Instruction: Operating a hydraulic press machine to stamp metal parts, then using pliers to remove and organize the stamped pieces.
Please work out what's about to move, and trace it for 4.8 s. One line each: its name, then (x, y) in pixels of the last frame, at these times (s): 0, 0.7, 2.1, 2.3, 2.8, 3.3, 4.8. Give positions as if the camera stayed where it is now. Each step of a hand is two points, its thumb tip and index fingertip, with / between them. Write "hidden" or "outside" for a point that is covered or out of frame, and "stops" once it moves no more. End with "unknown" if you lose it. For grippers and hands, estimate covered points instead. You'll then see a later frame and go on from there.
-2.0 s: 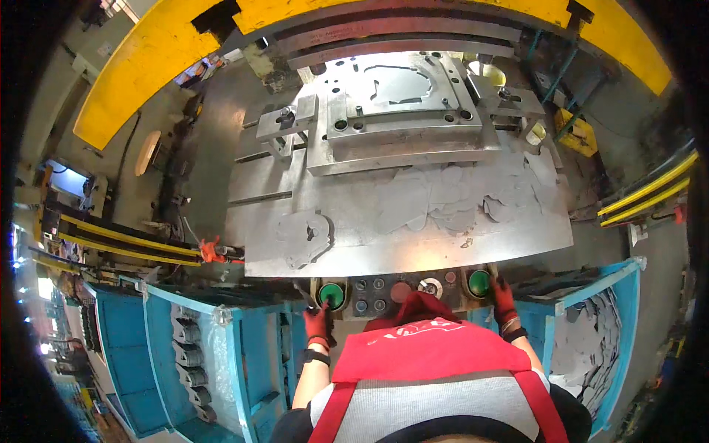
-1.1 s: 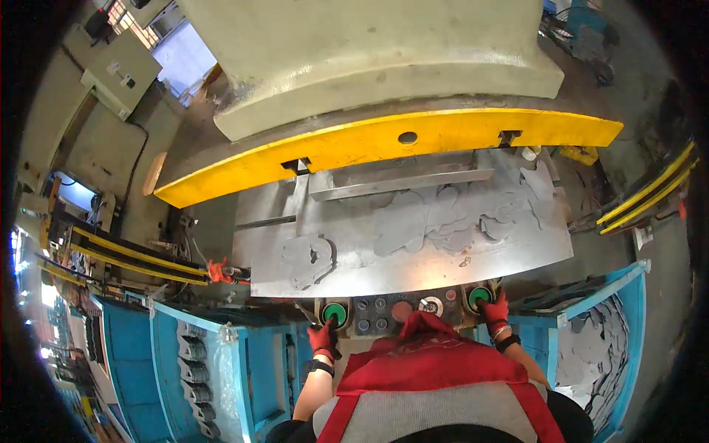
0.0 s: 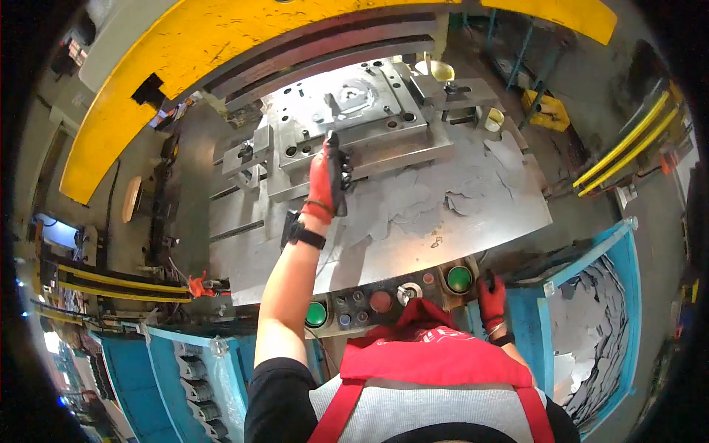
long metal pliers: (331, 128) (281, 291) (286, 253) (261, 287) (238, 315) (302, 311) (272, 242)
flat shaped metal plate: (352, 97) (279, 256) (265, 261) stops
flat shaped metal plate: hidden (397, 210) (375, 110) (362, 94) (350, 100) stops
left hand: (322, 138)/(342, 153) (283, 307)/(302, 315) (320, 282)/(319, 270) (297, 311)/(294, 296) (266, 322)/(261, 315) (312, 323)/(304, 323) (273, 266)/(295, 263)
right hand: (480, 282)/(492, 272) (380, 238)/(371, 206) (399, 99)/(397, 93) (384, 74)/(383, 73) (365, 90)/(369, 77) (483, 274)/(488, 266) (463, 279)/(481, 265)

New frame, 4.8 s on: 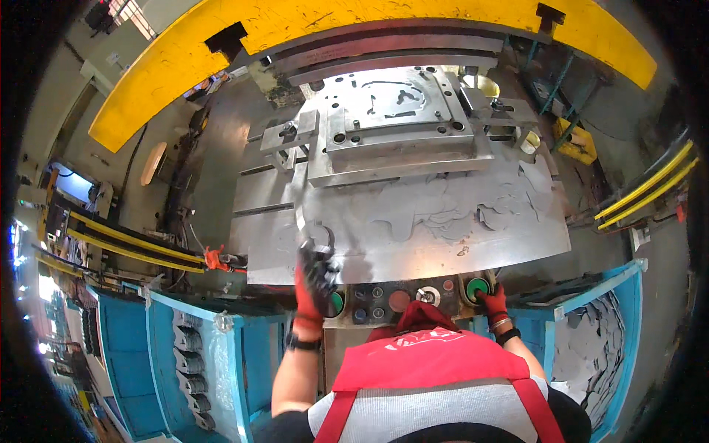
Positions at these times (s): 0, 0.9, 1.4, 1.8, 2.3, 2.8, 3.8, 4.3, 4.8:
long metal pliers: (302, 227) (309, 225) (299, 279) (339, 248) (339, 219) (292, 249) (311, 307) (302, 306) (303, 308)
flat shaped metal plate: (392, 100) (323, 168) (299, 247) stops
flat shaped metal plate: hidden hidden (419, 211) (404, 259) (408, 216) (410, 97) (389, 101) stops
left hand: (300, 251)/(321, 251) (308, 244)/(328, 258) (309, 300)/(313, 300) (349, 277)/(351, 262) (375, 264)/(371, 246) (320, 278)/(325, 262) (320, 318)/(309, 315) (326, 307)/(312, 312) (323, 310)/(308, 310)
right hand: (476, 292)/(495, 281) (416, 245)/(411, 214) (409, 218)/(397, 205) (395, 226)/(381, 192) (440, 236)/(436, 218) (433, 85)/(436, 78) (501, 284)/(503, 280) (477, 292)/(496, 284) (479, 292)/(495, 282)

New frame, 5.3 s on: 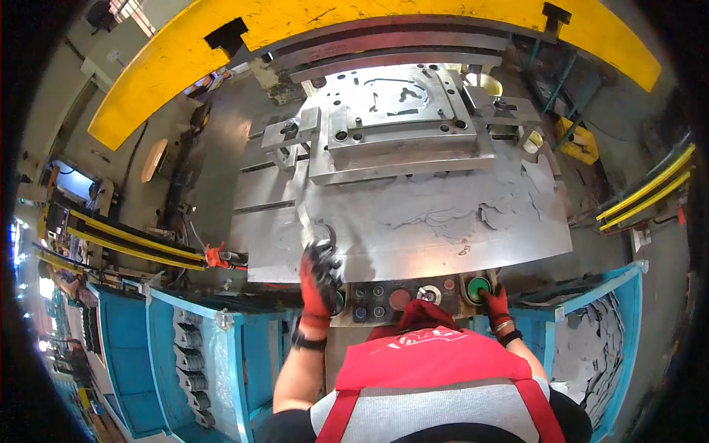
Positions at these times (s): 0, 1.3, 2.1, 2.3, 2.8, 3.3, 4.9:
long metal pliers: (306, 225) (298, 276) (292, 275) (292, 262) (287, 264) (275, 280) (303, 303)
flat shaped metal plate: (393, 97) (307, 241) stops
flat shaped metal plate: hidden (399, 206) (451, 220) (495, 202) (416, 98) (401, 94) hidden
left hand: (306, 252)/(324, 247) (299, 296)/(314, 304) (291, 289)/(307, 295) (290, 278)/(310, 283) (291, 286)/(309, 288) (281, 298)/(298, 300) (323, 306)/(310, 308)
right hand: (481, 290)/(492, 281) (397, 228)/(373, 194) (470, 198)/(467, 178) (531, 191)/(522, 174) (446, 92)/(449, 84) (419, 91)/(427, 80) (477, 294)/(498, 283)

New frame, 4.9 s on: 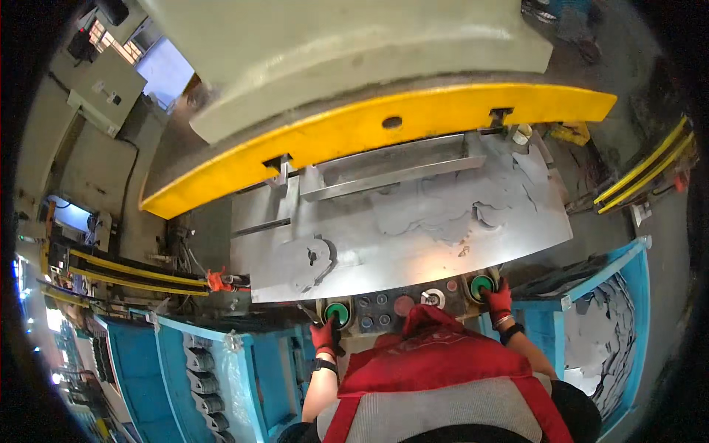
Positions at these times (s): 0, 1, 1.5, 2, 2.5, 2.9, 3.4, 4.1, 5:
long metal pliers: (310, 316) (370, 128) (331, 157) (304, 293) (315, 278) (355, 251) (359, 244) (324, 239) (303, 248)
flat shaped metal plate: hidden (387, 104) (347, 106) (302, 253) (307, 258) stops
flat shaped metal plate: hidden hidden hidden (411, 219) (408, 216) (407, 244) (412, 177) (370, 179) (374, 174)
left hand: (330, 317)/(318, 320) (366, 140)/(381, 162) (328, 180)/(353, 194) (308, 311)/(326, 318) (330, 297)/(340, 299) (375, 280)/(386, 264) (376, 280)/(379, 261) (321, 266)/(345, 267) (289, 273)/(320, 283)
right hand: (482, 291)/(503, 278) (497, 291)/(510, 282) (449, 244)/(452, 222) (398, 241)/(395, 219) (429, 222)/(420, 210) (450, 260)/(441, 239) (447, 160)/(440, 143) (396, 156)/(388, 138) (411, 150)/(401, 133)

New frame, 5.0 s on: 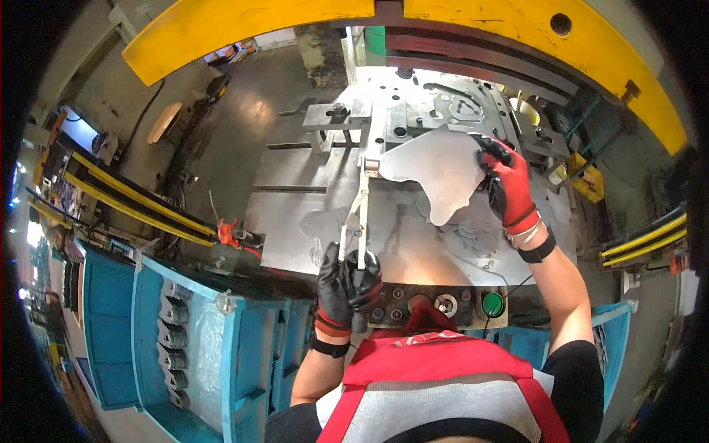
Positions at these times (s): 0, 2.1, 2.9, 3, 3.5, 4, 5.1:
long metal pliers: (357, 221) (323, 297) (317, 284) (316, 285) (286, 286) (448, 133) (329, 275)
flat shaped metal plate: (436, 168) (446, 106) (446, 106) (446, 106) (446, 106) (446, 106) (335, 234)
left hand: (332, 245)/(368, 263) (331, 305)/(327, 307) (351, 286)/(327, 293) (349, 286)/(324, 294) (296, 302)/(313, 298) (440, 138)/(454, 161) (332, 296)/(342, 305)
right hand: (484, 157)/(479, 138) (512, 308)/(516, 294) (451, 245)/(453, 229) (456, 249)/(460, 233) (485, 304)/(493, 296) (496, 316)/(500, 307) (425, 225)/(420, 183)

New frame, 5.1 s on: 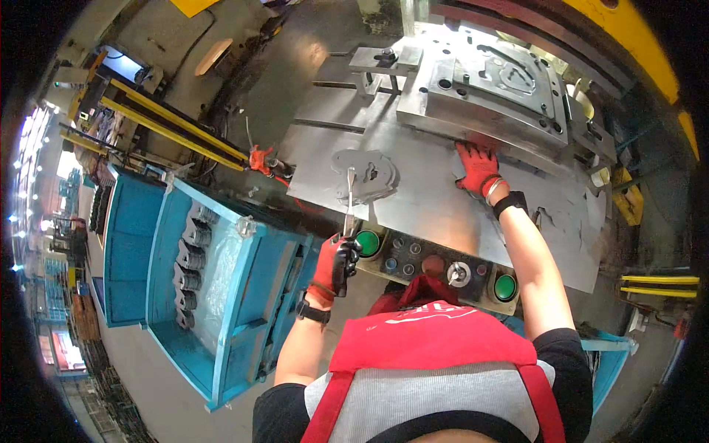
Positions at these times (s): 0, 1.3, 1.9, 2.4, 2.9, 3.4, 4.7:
long metal pliers: (349, 213) (433, 212) (427, 182) (360, 191) (312, 212) (290, 229) (331, 232)
flat shaped metal plate: hidden (444, 254) (488, 202) (534, 95) (513, 75) (508, 69) hidden
left hand: (347, 235)/(355, 245) (411, 230)/(425, 238) (447, 239)/(455, 222) (390, 237)/(397, 218) (343, 244)/(345, 234) (316, 242)/(311, 237) (354, 242)/(340, 242)
right hand: (458, 187)/(462, 144) (471, 280)/(467, 265) (499, 241)/(499, 226) (563, 96)/(561, 94) (523, 66)/(529, 67) (557, 201)/(565, 185) (494, 294)/(514, 290)

